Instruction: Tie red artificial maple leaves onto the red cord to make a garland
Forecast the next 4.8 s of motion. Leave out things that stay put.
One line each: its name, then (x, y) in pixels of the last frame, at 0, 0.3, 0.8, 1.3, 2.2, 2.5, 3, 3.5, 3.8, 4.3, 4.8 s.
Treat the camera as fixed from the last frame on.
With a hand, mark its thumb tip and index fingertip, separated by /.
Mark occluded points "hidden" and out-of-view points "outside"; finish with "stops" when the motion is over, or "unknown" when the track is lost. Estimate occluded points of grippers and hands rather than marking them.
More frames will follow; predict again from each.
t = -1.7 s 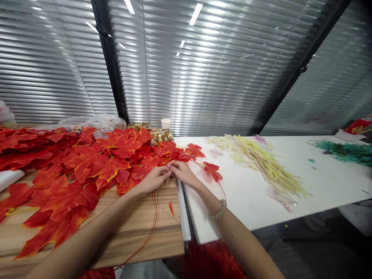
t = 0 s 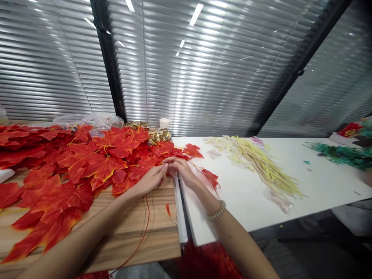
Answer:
left hand: (171, 165)/(165, 181) (169, 163)/(168, 176) (170, 166)/(168, 172) (168, 165)/(166, 165) (167, 164)/(163, 163) (167, 166)/(164, 162) (169, 169)/(167, 171) (170, 168)/(166, 173) (169, 169)/(166, 173) (167, 166)/(168, 174) (168, 166)/(167, 177)
right hand: (169, 164)/(164, 163) (175, 154)/(168, 162) (192, 145)/(183, 151) (167, 161)/(164, 161) (170, 159)/(169, 164) (170, 160)/(169, 165) (171, 159)/(169, 164) (171, 158)/(170, 164) (170, 158)/(169, 165) (168, 157)/(166, 166) (165, 161)/(166, 171)

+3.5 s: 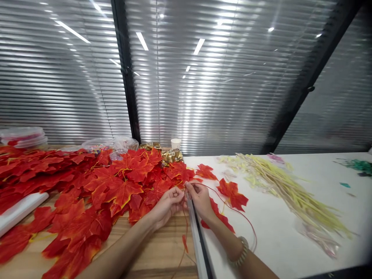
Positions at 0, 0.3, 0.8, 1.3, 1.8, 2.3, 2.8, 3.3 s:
left hand: (186, 194)/(182, 199) (185, 195)/(182, 199) (184, 193)/(184, 200) (184, 192)/(183, 204) (180, 188)/(180, 198) (184, 190)/(183, 201) (181, 195)/(182, 203) (183, 193)/(182, 203)
right hand: (186, 183)/(185, 189) (185, 182)/(184, 189) (184, 182)/(182, 191) (181, 186)/(182, 196) (180, 184)/(179, 195) stops

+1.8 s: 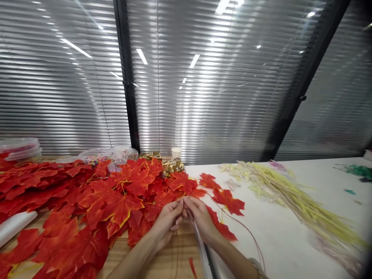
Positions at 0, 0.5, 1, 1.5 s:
left hand: (185, 200)/(185, 212) (189, 203)/(188, 216) (186, 209)/(188, 218) (188, 207)/(188, 218)
right hand: (185, 196)/(184, 209) (189, 197)/(186, 208) (191, 203)/(183, 207) (192, 199)/(185, 206)

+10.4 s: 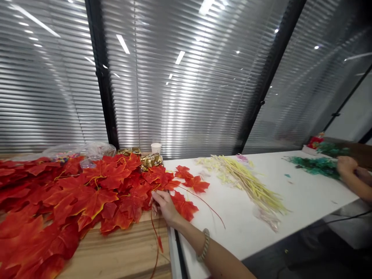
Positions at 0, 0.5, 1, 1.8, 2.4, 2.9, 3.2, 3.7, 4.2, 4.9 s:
red cord garland with maple leaves: (163, 187) (163, 183) (159, 185) (156, 188) (156, 187) (158, 184) (156, 183) (154, 180) (151, 184) (151, 189)
right hand: (152, 191)/(152, 204) (157, 186)/(155, 196) (156, 189)/(152, 192) (153, 193)/(150, 199) (153, 193)/(152, 197) (160, 185)/(157, 190) (175, 175)/(171, 173) (177, 175)/(179, 177) (190, 170)/(183, 173) (169, 179)/(167, 179)

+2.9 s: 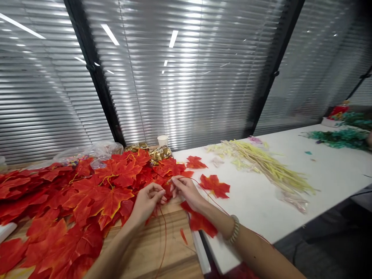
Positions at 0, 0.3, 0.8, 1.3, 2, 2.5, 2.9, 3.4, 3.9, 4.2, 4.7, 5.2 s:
red cord garland with maple leaves: (171, 177) (169, 176) (167, 173) (164, 177) (165, 183) (167, 186) (166, 182) (170, 180) (170, 179) (169, 182) stops
left hand: (166, 190)/(163, 192) (145, 178)/(141, 179) (126, 175)/(121, 176) (124, 176)/(120, 176) (131, 176)/(128, 168) (159, 190)/(168, 182) (158, 186)/(160, 177) (155, 187)/(157, 185) (153, 188)/(154, 191) (151, 183)/(151, 188) (151, 182)/(151, 185) (151, 182)/(152, 184)
right hand: (174, 178)/(171, 183) (188, 165)/(183, 163) (190, 165)/(192, 168) (203, 158)/(195, 162) (183, 170)/(180, 170) (175, 180)/(173, 177) (184, 171)/(182, 169) (199, 159)/(199, 158) (205, 158)/(206, 157) (198, 161)/(199, 159) (199, 161)/(196, 164) (198, 162)/(196, 164)

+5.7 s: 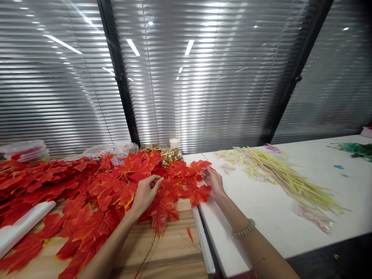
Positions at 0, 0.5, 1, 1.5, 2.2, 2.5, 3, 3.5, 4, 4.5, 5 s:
left hand: (163, 180)/(163, 182) (164, 181)/(164, 184) (166, 182)/(166, 185) (166, 184)/(167, 186) (167, 185)/(167, 188) (168, 186)/(168, 188) (168, 187)/(169, 190) (168, 188)/(169, 190) (169, 188)/(170, 190) (168, 187)/(168, 188) (167, 186)/(168, 186)
right hand: (206, 166)/(206, 169) (205, 167)/(205, 170) (202, 168)/(201, 171) (201, 169)/(199, 171) stops

